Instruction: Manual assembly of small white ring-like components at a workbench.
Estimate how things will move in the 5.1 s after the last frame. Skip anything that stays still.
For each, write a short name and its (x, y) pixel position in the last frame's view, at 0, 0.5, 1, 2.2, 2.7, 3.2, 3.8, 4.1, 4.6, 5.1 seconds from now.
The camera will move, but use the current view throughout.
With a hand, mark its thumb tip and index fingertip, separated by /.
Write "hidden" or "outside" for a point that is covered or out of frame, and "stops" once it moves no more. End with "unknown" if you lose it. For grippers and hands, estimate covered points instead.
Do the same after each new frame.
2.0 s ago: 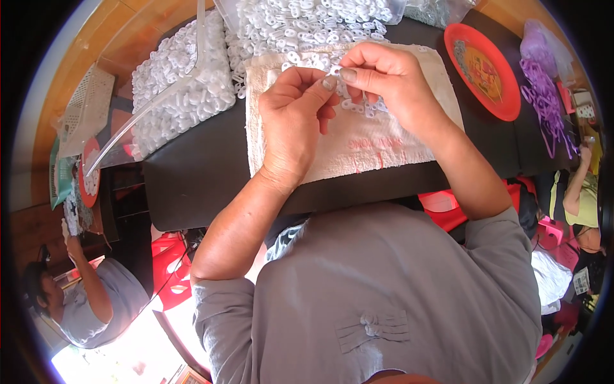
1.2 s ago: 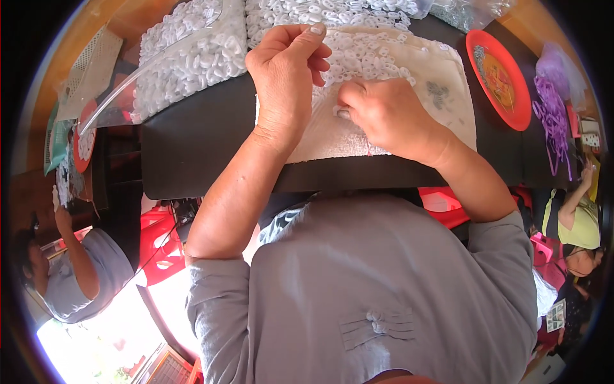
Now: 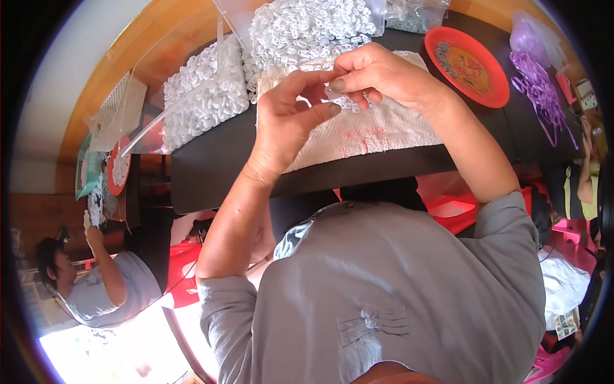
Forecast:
small white plastic piece: (332, 92) (349, 112) (208, 39) hidden hidden hidden hidden hidden hidden hidden
left hand: (335, 109)/(332, 82) (353, 119)/(346, 106) (191, 38)/(183, 28) (359, 62)/(370, 66) (352, 63)/(367, 69) (360, 99)/(356, 95) (359, 106)/(357, 102) (357, 103)/(354, 101) (343, 71)/(338, 72) (332, 72)/(329, 68)
right hand: (332, 89)/(339, 95) (351, 102)/(357, 111) (399, 43)/(400, 53) (391, 68)/(388, 60) (384, 61)/(390, 59) (377, 63)/(382, 64) (374, 71)/(374, 73) (374, 71)/(373, 72) (347, 63)/(346, 63) (340, 61)/(337, 59)

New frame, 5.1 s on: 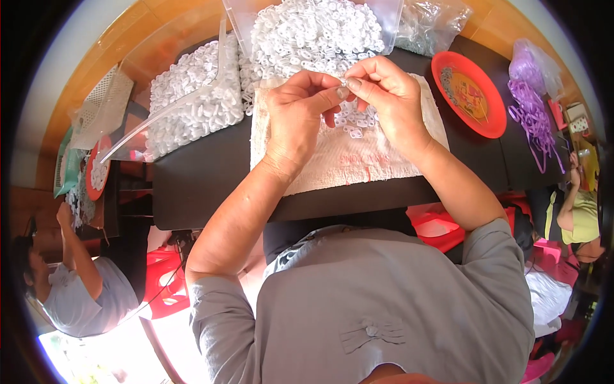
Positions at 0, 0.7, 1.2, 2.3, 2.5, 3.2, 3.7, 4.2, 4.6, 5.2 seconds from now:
small white plastic piece: (343, 84) (338, 91) (338, 91) (339, 96) (336, 95) (338, 97) (339, 95) (331, 95) hidden hidden
left hand: (343, 92)/(339, 86) (332, 90)/(332, 86) (330, 91)/(330, 86) (334, 99)/(332, 96) (330, 97)/(328, 94) (334, 101)/(334, 101) (334, 97)/(335, 97) (325, 96)/(325, 95) (326, 93)/(327, 92) (330, 94)/(333, 95)
right hand: (353, 81)/(349, 78) (350, 89)/(346, 87) (350, 89)/(347, 91) (345, 94)/(342, 97) (342, 91)/(339, 96) (347, 98)/(347, 101) (347, 94)/(345, 97) (341, 94)/(341, 98) (384, 102)/(389, 101) (386, 99)/(387, 97)

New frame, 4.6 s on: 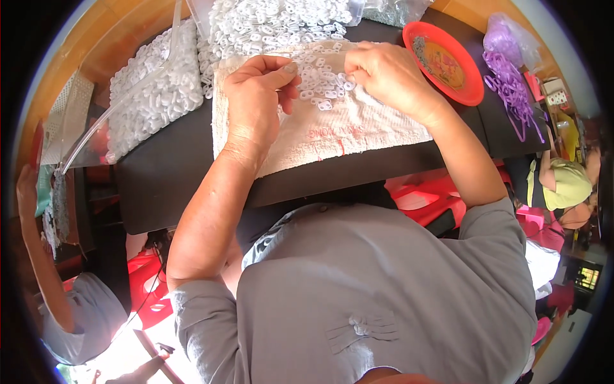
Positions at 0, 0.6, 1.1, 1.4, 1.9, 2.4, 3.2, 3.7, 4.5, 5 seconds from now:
small white plastic piece: hidden hidden hidden hidden hidden (312, 56) (309, 57) (305, 60) (301, 66) (298, 69)
left hand: (289, 65)/(291, 65) (294, 66)/(297, 67) (296, 67)/(299, 67) (299, 67)/(302, 69) (299, 70)/(303, 70) (291, 64)/(292, 66) (296, 69)/(297, 69) (299, 69)/(299, 67) (296, 70)/(294, 69) (294, 71)/(292, 69)
right hand: (353, 71)/(358, 70) (355, 69)/(356, 66) (356, 69)/(360, 64) (360, 62)/(361, 60) (359, 72)/(362, 67) (316, 54)/(315, 61) (314, 58)/(315, 65) (314, 62)/(314, 68) (309, 67)/(310, 75) (304, 68)/(307, 79)

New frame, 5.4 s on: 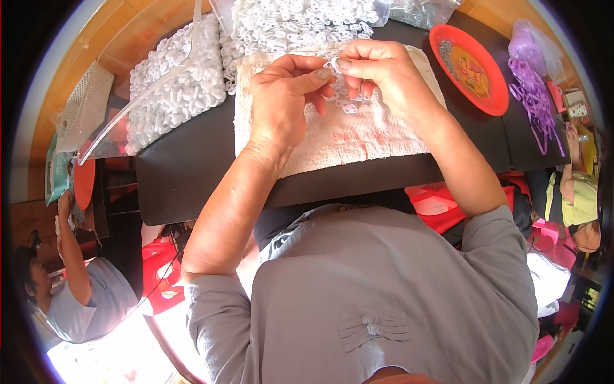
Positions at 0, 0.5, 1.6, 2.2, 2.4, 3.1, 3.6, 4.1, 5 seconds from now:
left hand: (323, 69)/(322, 64) (324, 70)/(321, 67) (326, 68)/(328, 68) (326, 69)/(328, 69) (327, 70)/(328, 70) (327, 68)/(329, 70) (333, 74)/(334, 77) (327, 70)/(329, 72) (279, 52)/(285, 51)
right hand: (341, 63)/(341, 74) (337, 65)/(338, 76) (346, 56)/(341, 65) (344, 58)/(343, 68) (343, 57)/(341, 67) (341, 57)/(339, 67) (337, 58)/(335, 68) (341, 61)/(340, 70) (326, 108)/(333, 103)

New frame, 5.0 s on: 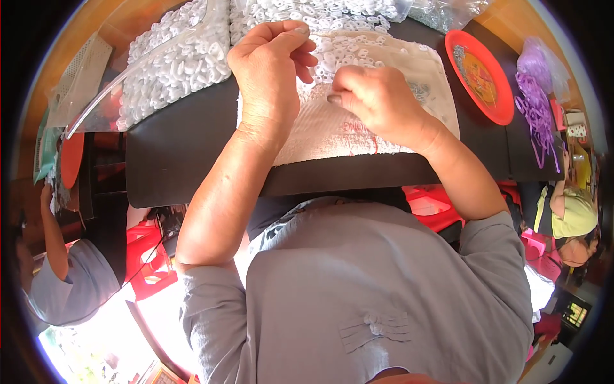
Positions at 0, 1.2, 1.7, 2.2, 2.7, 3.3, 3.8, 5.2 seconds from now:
small white plastic piece: hidden (351, 59) (366, 66) (328, 33) hidden hidden hidden hidden
left hand: (298, 32)/(304, 31) (334, 63)/(345, 48) (364, 78)/(358, 59) (332, 43)/(314, 24) outside (347, 110)/(350, 104) (341, 112)/(345, 105) (325, 82)/(319, 88)
right hand: (338, 96)/(345, 92) (361, 63)/(370, 69) (372, 57)/(375, 71) (390, 23)/(387, 40) (421, 8)/(422, 25) (447, 79)/(451, 81) (436, 98)/(434, 96) (348, 49)/(347, 48)

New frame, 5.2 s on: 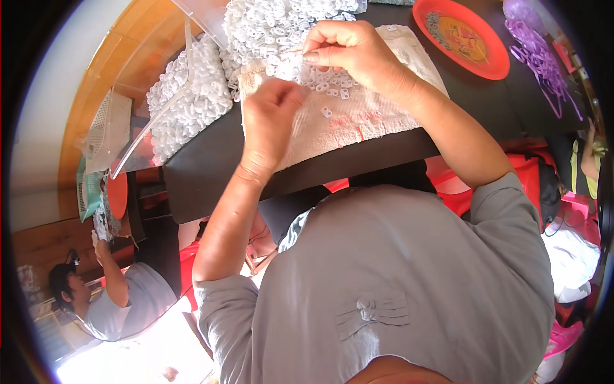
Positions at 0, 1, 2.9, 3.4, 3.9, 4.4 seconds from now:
small white plastic piece: hidden (303, 64) (299, 72) (302, 72) (298, 77) hidden
left hand: (304, 90)/(302, 96) (301, 65)/(298, 64) (295, 74)/(293, 75) (296, 75)/(299, 75) (297, 78)/(300, 82) (278, 70)/(282, 73)
right hand: (308, 58)/(309, 58) (310, 61)/(309, 62) (311, 70)/(310, 69) (314, 67)/(314, 66) (315, 73)/(309, 73) (330, 82)/(333, 78)

